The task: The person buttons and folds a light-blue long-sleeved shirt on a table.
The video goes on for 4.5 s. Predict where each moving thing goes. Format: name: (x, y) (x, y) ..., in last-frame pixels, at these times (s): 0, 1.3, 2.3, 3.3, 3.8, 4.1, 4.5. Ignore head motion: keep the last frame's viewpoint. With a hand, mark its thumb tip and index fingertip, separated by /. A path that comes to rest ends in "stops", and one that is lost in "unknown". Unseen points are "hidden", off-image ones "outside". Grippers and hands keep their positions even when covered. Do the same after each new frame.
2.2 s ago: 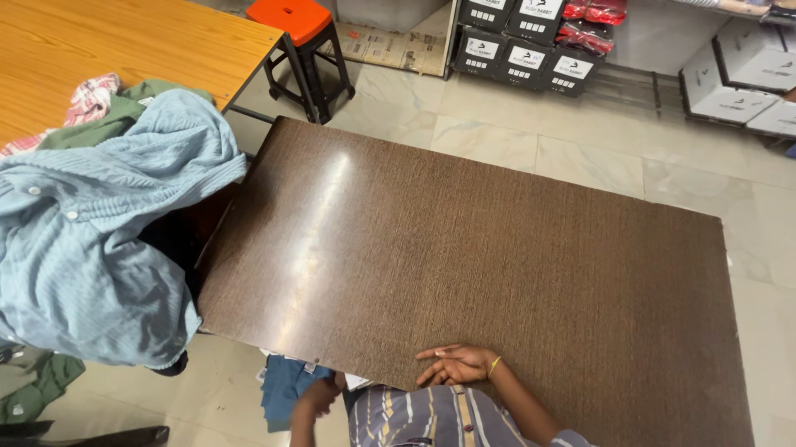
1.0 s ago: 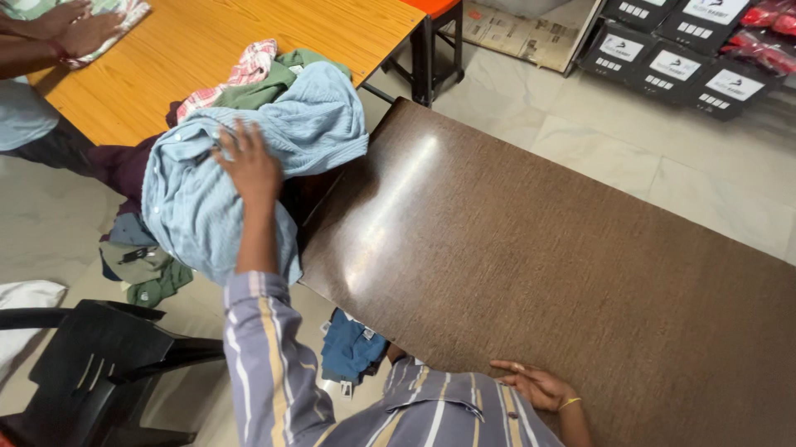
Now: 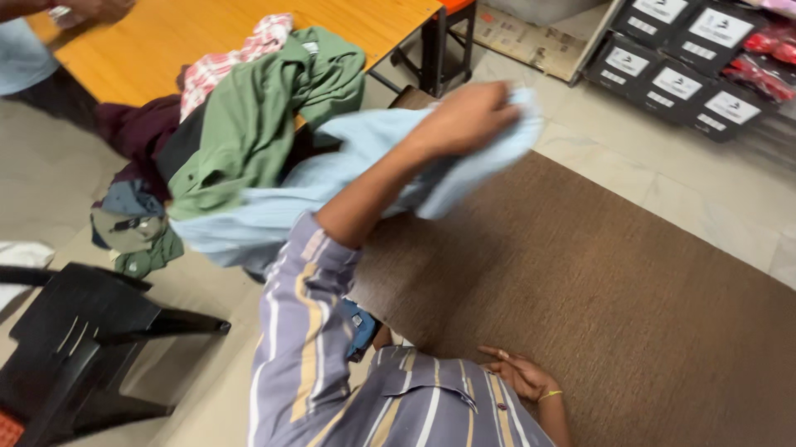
light-blue button-up shirt: (361, 168) (571, 239) (528, 301) (515, 261) (514, 286) (521, 286) (570, 280)
left hand: (517, 109)/(497, 111) (412, 241)/(405, 228) (413, 287)/(405, 287) (413, 274)/(407, 273) (408, 284)/(398, 284) (446, 246)/(440, 228) (462, 249)/(463, 232)
right hand: (498, 348)/(473, 347) (570, 330)/(572, 321) (599, 339)/(604, 334) (548, 215)/(549, 201) (549, 391)/(572, 374) (567, 383)/(575, 374) (758, 318)/(784, 312)

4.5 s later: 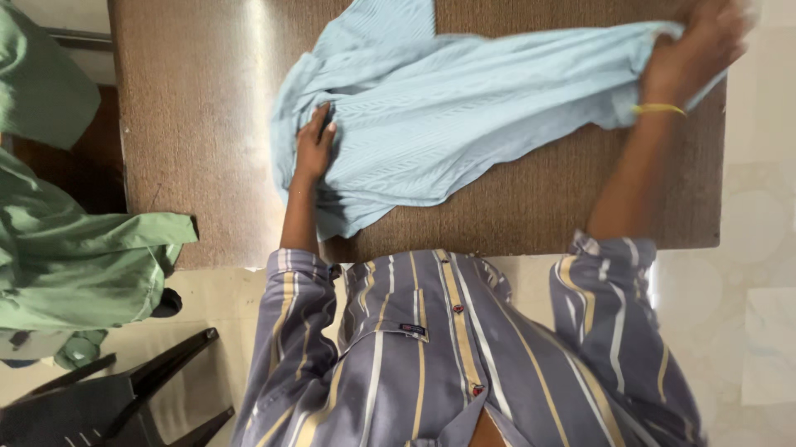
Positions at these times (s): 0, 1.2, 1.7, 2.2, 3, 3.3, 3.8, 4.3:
light-blue button-up shirt: (454, 112) (468, 52) (436, 58) (476, 121) (412, 158) (408, 156) (410, 150) (416, 137)
left hand: (334, 130)/(325, 107) (381, 84)/(382, 68) (321, 36)/(314, 15) (244, 140)/(244, 120) (251, 191)/(222, 167) (310, 135)/(307, 95) (334, 74)/(337, 64) (319, 56)/(322, 46)
right hand: (660, 35)/(686, 14) (407, 157)/(426, 116) (604, 57)/(598, 47) unknown

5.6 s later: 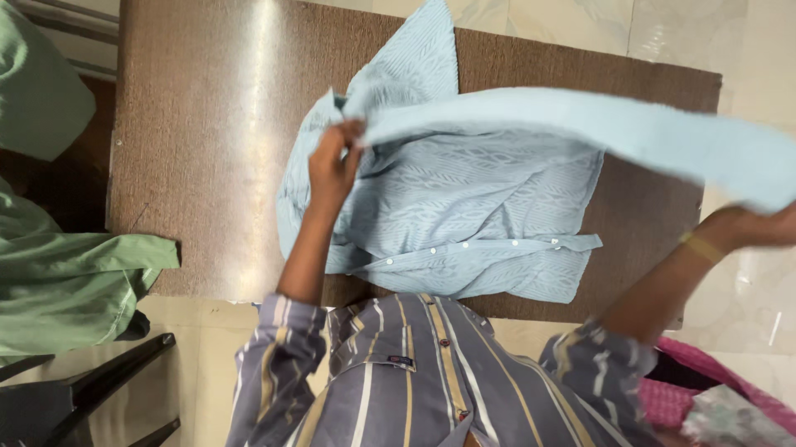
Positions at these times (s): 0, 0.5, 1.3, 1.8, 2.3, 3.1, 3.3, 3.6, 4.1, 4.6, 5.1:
light-blue button-up shirt: (454, 186) (461, 190) (414, 190) (387, 170) (388, 179) (395, 162) (401, 164) (402, 170) (406, 173) (420, 175) (410, 181)
left hand: (361, 146)/(361, 131) (371, 166)/(360, 136) (287, 173)/(282, 152) (282, 148)/(278, 133) (291, 152)/(284, 138) (285, 145)/(277, 128) (284, 143)/(277, 126) (280, 147)/(273, 133) (282, 156)/(279, 142) (285, 159)/(285, 149) (279, 158)/(277, 147)
right hand: (744, 198)/(756, 184) (554, 215)/(555, 198) (461, 72)/(470, 63) (328, 54)/(330, 35) (335, 51)/(342, 22) outside (364, 66)/(373, 33) (406, 57)/(412, 42) (577, 178)/(587, 159) (591, 145)/(594, 133) (548, 119)/(561, 106)

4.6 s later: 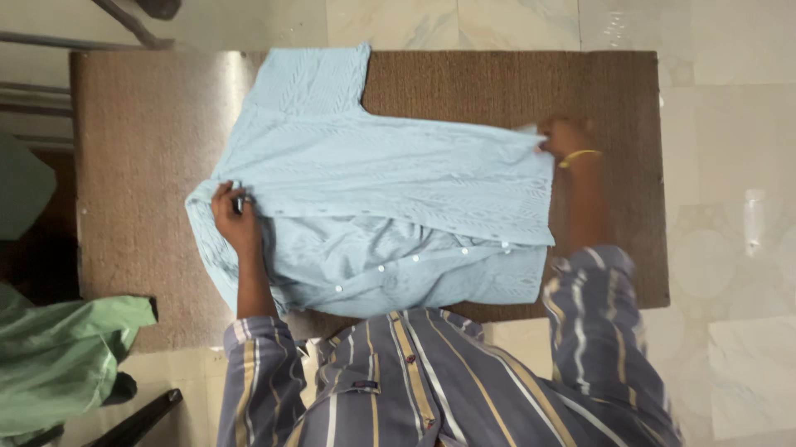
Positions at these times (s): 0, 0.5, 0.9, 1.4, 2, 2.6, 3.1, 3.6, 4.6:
light-blue button-up shirt: (379, 201) (370, 208) (362, 189) (375, 183) (374, 187) (370, 183) (381, 191) (374, 205) (384, 186)
left hand: (244, 203)/(242, 193) (237, 204)/(234, 193) (248, 191)/(241, 176) (244, 185)/(232, 167) (267, 259)/(258, 246) (278, 272)/(252, 244) (270, 277)/(270, 266) (211, 253)/(211, 247) (261, 197)/(259, 189)
right hand: (539, 151)/(541, 140) (493, 133)/(503, 119) (415, 133)/(429, 106) (489, 186)/(502, 164) (394, 265)/(396, 241) (405, 246)/(409, 223) (427, 282)/(432, 262) (474, 312)/(464, 290) (531, 221)/(543, 202)

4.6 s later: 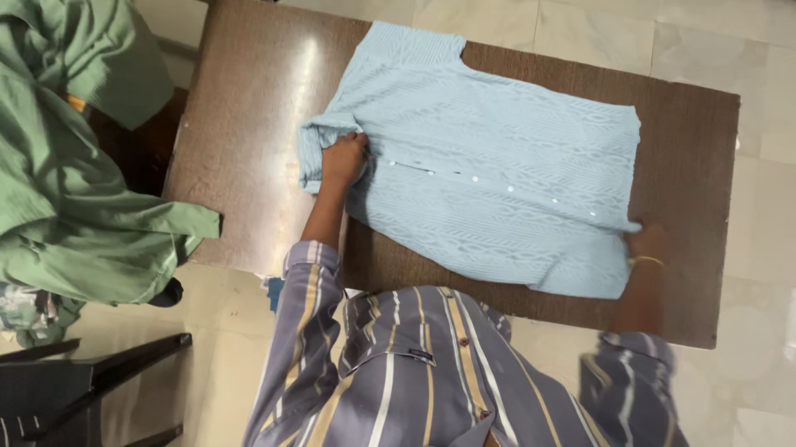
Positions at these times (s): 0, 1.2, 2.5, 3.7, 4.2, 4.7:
light-blue button-up shirt: (479, 168) (498, 170) (494, 164) (501, 150) stops
left hand: (364, 156)/(364, 148) (376, 180)/(374, 167) (388, 175)/(387, 174) (378, 146)/(370, 143) (382, 149)/(374, 149) (388, 149)/(382, 152)
right hand: (620, 231)/(635, 214) (607, 210)/(628, 200) (401, 142)/(397, 136) (399, 142)/(398, 138) stops

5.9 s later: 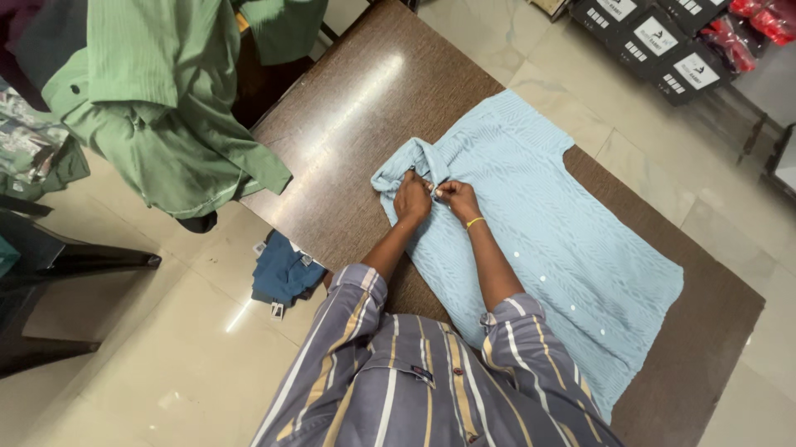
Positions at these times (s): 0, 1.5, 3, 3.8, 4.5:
left hand: (426, 185)/(423, 186) (426, 197)/(424, 189) (422, 198)/(419, 194) (420, 191)/(418, 189) (458, 251)/(459, 238)
right hand: (433, 189)/(434, 188) (428, 203)/(435, 201) (425, 204)/(429, 206) (606, 370)/(620, 368) (502, 297)/(503, 293)

